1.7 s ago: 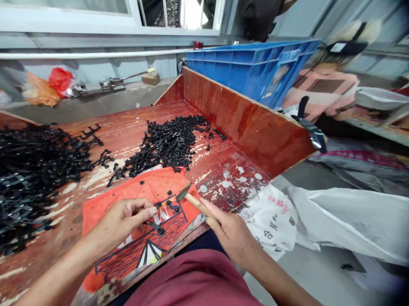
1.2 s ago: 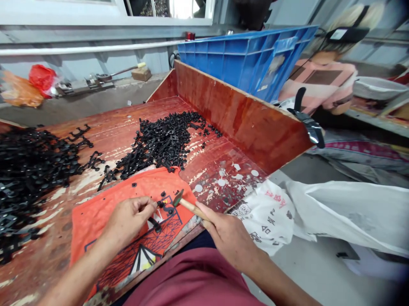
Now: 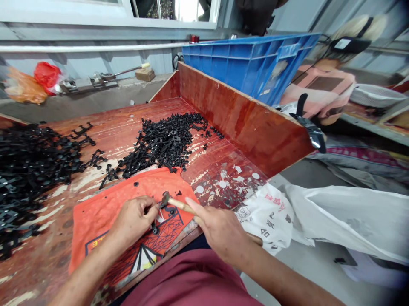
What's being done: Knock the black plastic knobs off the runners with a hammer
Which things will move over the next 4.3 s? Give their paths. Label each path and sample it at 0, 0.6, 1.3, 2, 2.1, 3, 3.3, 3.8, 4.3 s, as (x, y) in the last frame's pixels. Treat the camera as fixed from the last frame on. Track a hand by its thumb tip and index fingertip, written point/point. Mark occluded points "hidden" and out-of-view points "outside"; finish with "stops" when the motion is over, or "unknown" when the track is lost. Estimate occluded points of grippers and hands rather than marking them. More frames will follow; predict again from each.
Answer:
small wooden-handled hammer: (193, 212) (194, 203) (174, 208) (190, 195) (190, 194) (160, 182) (158, 179) (160, 187) (171, 178)
black plastic runner: (156, 218) (155, 210) (157, 205) (110, 188) (111, 190) (120, 189) (120, 189) (120, 189) (115, 186)
left hand: (161, 207)/(156, 218) (157, 202)/(155, 210) (155, 203)/(156, 207) (123, 186)/(116, 194) (124, 183)/(116, 193) (132, 180)/(125, 187) (130, 180)/(123, 188) (132, 180)/(126, 188) (127, 178)/(119, 187)
right hand: (200, 217)/(187, 198) (199, 209)/(190, 189) (173, 223)/(180, 225) (190, 205)/(179, 186) (192, 204)/(182, 186) (163, 186)/(147, 170) (164, 183)/(146, 167) (165, 189)/(149, 172) (176, 182)/(162, 164)

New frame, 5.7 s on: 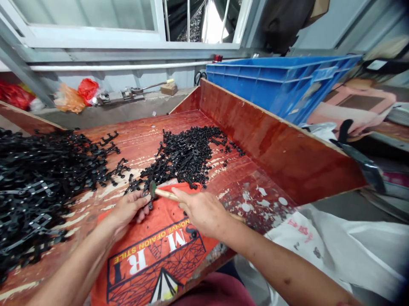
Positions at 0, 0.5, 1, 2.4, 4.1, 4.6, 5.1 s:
small wooden-handled hammer: (184, 201) (225, 217) (227, 224) hidden (203, 213) (189, 211) (223, 221)
black plastic runner: (146, 201) (176, 207) (178, 209) (177, 210) hidden hidden hidden
black plastic runner: hidden hidden hidden hidden (113, 183) (141, 201) (172, 220)
left hand: (155, 197)/(149, 202) (187, 208)/(179, 200) (186, 207)/(177, 204) (187, 208)/(175, 206) (119, 188)/(115, 181) unknown
right hand: (185, 203)/(174, 185) (231, 225)/(222, 205) (233, 233)/(222, 213) unknown

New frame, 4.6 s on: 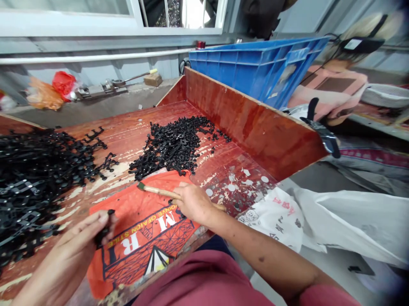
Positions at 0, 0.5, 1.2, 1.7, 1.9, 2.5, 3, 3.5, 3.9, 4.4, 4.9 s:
small wooden-handled hammer: (177, 196) (207, 200) (202, 203) (200, 205) (203, 213) (201, 214) (200, 202) (199, 208) (207, 209) (209, 211) (225, 209)
black plastic runner: (129, 191) (161, 205) (162, 206) (163, 207) (162, 206) (162, 211) (162, 210) (163, 210) (172, 216) (176, 215) (176, 216)
right hand: (171, 201)/(173, 202) (210, 204)/(199, 190) (205, 206)/(192, 192) (205, 210)/(193, 195) (202, 214)/(191, 198) (204, 217)/(192, 202) (206, 210)/(194, 191) (203, 214)/(192, 195) (213, 217)/(203, 199) (214, 218)/(203, 200) (236, 220)/(223, 195)

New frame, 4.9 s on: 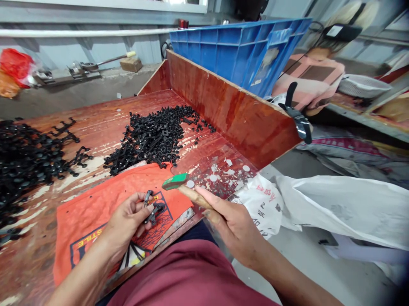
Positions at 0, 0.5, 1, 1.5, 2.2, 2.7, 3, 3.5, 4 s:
small wooden-handled hammer: (198, 200) (194, 204) (198, 201) (198, 209) (197, 204) (197, 207) (195, 217) (194, 209) (202, 202)
right hand: (209, 210)/(197, 186) (204, 212)/(191, 192) (207, 209)/(195, 190) (204, 215)/(192, 193) (205, 212)/(193, 192) (205, 214)/(194, 194) (198, 221)/(186, 202) (197, 218)/(187, 196) (204, 210)/(196, 199)

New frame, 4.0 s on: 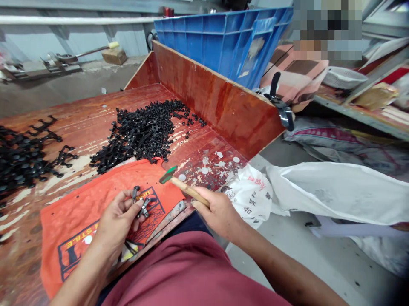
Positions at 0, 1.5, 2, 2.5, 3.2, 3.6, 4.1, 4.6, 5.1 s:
small wooden-handled hammer: (194, 195) (215, 165) stops
black plastic runner: (140, 204) hidden hidden hidden outside stops
handful of black plastic knobs: hidden (150, 137) (114, 162) (90, 214) (85, 199) (75, 214) (70, 213) (47, 220) (47, 219)
right hand: (196, 203)/(188, 193) (150, 146)/(153, 140) (128, 164)/(130, 163) (125, 181)/(120, 181) (124, 231)/(116, 218) (141, 206)/(135, 207) (106, 233)/(112, 234) (93, 237)/(89, 240) (73, 246)/(76, 247)

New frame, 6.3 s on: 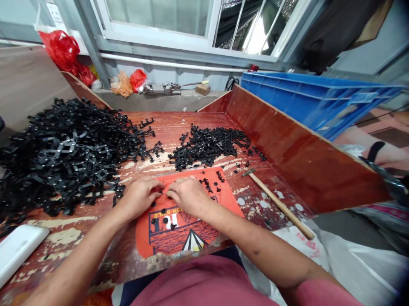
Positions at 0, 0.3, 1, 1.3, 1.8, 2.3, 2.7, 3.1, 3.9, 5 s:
handful of black plastic knobs: (203, 186) (203, 186) (203, 186) (203, 186) (182, 202) (198, 185) (192, 196) (184, 200) (184, 201) (192, 189)
left hand: (156, 192)/(162, 192) (153, 189)/(154, 192) (167, 181)/(168, 181) (173, 183)/(174, 184) (153, 178)/(150, 182) (149, 180)/(146, 184) (153, 178)/(150, 181) (165, 181)/(163, 183) (156, 177)/(155, 181) (165, 167)/(168, 169)
right hand: (170, 190)/(171, 193) (173, 197)/(171, 198) (167, 220)/(168, 222) (160, 223)/(162, 223) (183, 189)/(185, 191) (164, 189)/(166, 193) (206, 187)/(201, 186) (187, 196)/(187, 200) (177, 177)/(173, 178) (190, 209)/(191, 210)

